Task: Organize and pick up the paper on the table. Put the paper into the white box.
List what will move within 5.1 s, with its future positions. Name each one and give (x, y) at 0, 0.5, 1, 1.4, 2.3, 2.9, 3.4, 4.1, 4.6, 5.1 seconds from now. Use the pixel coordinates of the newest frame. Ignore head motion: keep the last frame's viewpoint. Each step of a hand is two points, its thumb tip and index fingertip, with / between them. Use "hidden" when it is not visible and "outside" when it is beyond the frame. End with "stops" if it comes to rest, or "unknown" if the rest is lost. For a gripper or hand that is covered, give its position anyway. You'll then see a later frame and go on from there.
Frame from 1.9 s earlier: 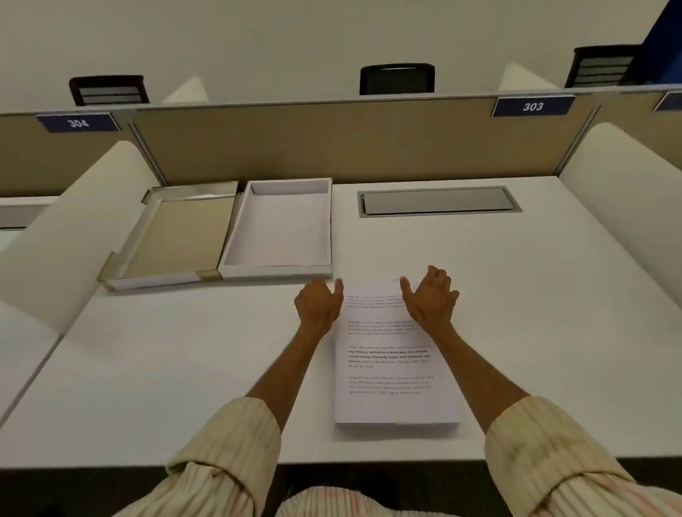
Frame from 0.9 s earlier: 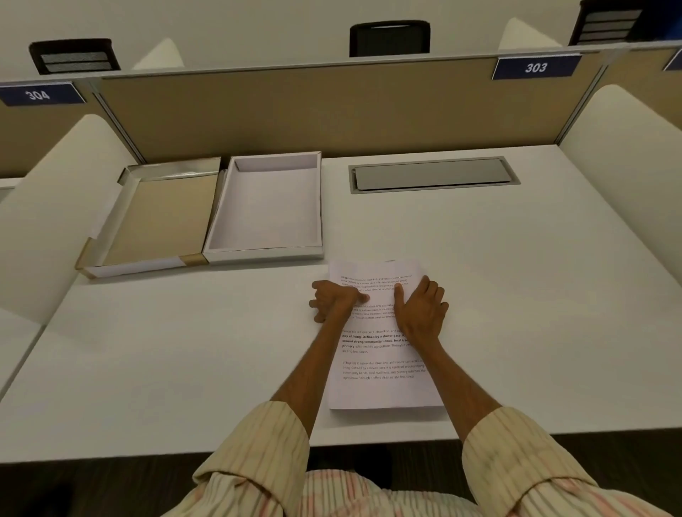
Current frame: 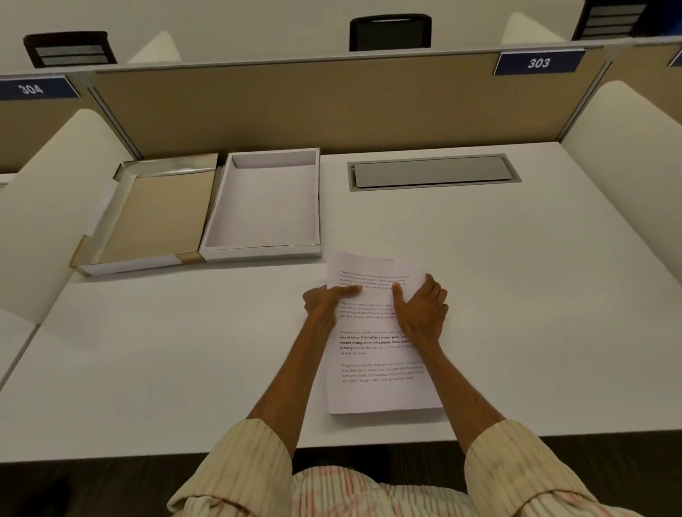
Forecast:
stack of printed paper: (377, 328) (387, 283) (373, 272) (372, 271) (374, 275) (340, 282) (291, 241) (248, 180) (254, 185) (251, 186)
left hand: (365, 294)/(350, 293) (361, 255)/(339, 239) (342, 223)/(325, 210) (322, 194)/(319, 201) (355, 274)/(342, 252) (327, 263)/(313, 270) (276, 240)/(270, 242) (246, 188)/(240, 190) (250, 193)/(236, 194) (242, 193)/(229, 196)
right hand: (398, 286)/(428, 278) (427, 233)/(425, 234) (415, 221)/(419, 223) (438, 190)/(426, 196) (389, 283)/(400, 262) (357, 271)/(372, 276) (331, 230)/(329, 235) (286, 180)/(291, 183) (294, 188)/(301, 195) (292, 190)/(314, 191)

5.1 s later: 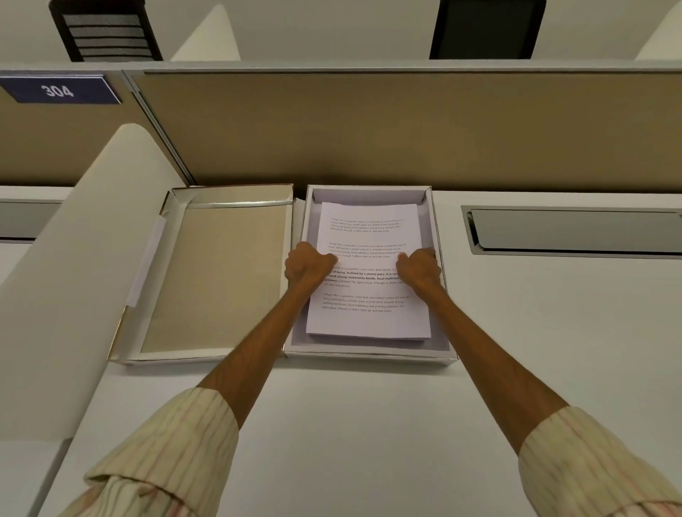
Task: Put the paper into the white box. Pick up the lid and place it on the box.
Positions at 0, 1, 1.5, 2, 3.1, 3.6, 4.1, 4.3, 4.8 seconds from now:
stack of printed paper: (369, 269) (365, 284) (347, 318) stops
gold-trimmed box lid: (213, 274) (213, 274) (213, 274) (213, 274) (218, 261) (220, 229) (308, 201) (330, 214) (351, 239)
left hand: (335, 254)/(318, 258) (331, 270)/(309, 272) (284, 283)/(284, 288) (232, 329)/(210, 313) (203, 337)/(167, 332) (238, 317)/(166, 293) (294, 314)/(274, 277) (280, 294)/(267, 279) (297, 297)/(274, 307)
right hand: (402, 254)/(427, 254) (404, 266)/(415, 268) (381, 271)/(391, 270) (289, 302)/(302, 287) (256, 350)/(257, 346) (226, 261)/(236, 261) (255, 225)/(284, 224) (324, 244)/(336, 246) (404, 264)/(406, 266)

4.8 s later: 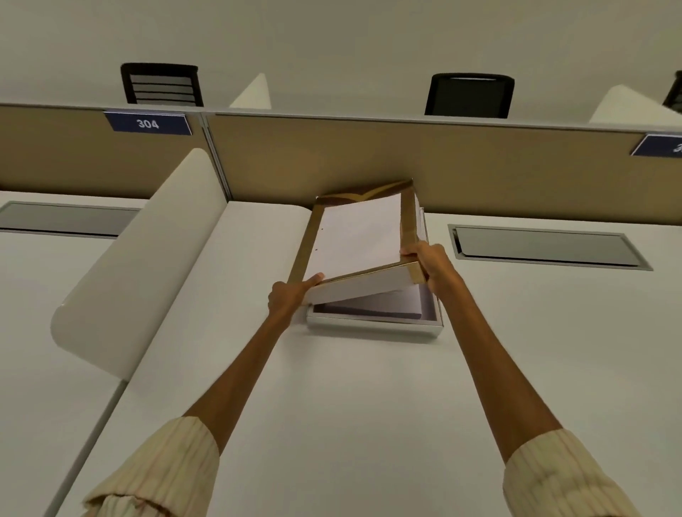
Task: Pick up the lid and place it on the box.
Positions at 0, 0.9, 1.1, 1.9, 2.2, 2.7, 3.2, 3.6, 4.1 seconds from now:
gold-trimmed box lid: (360, 239) (373, 254) (372, 253) (370, 253) (373, 258) stops
left hand: (320, 275)/(298, 288) (337, 284)/(308, 301) (334, 283)/(305, 302) (319, 301)/(306, 309) (324, 305)/(307, 316) (330, 310)/(312, 320) (328, 270)/(322, 276) (324, 228)/(321, 233) (323, 217)/(316, 222)
right hand: (402, 246)/(404, 251) (424, 278)/(425, 283) (421, 275)/(426, 279) (418, 273)/(426, 276) (421, 281)/(428, 281) (424, 306)/(437, 297) (432, 281)/(439, 277) (423, 235)/(429, 238) (423, 221)/(426, 228)

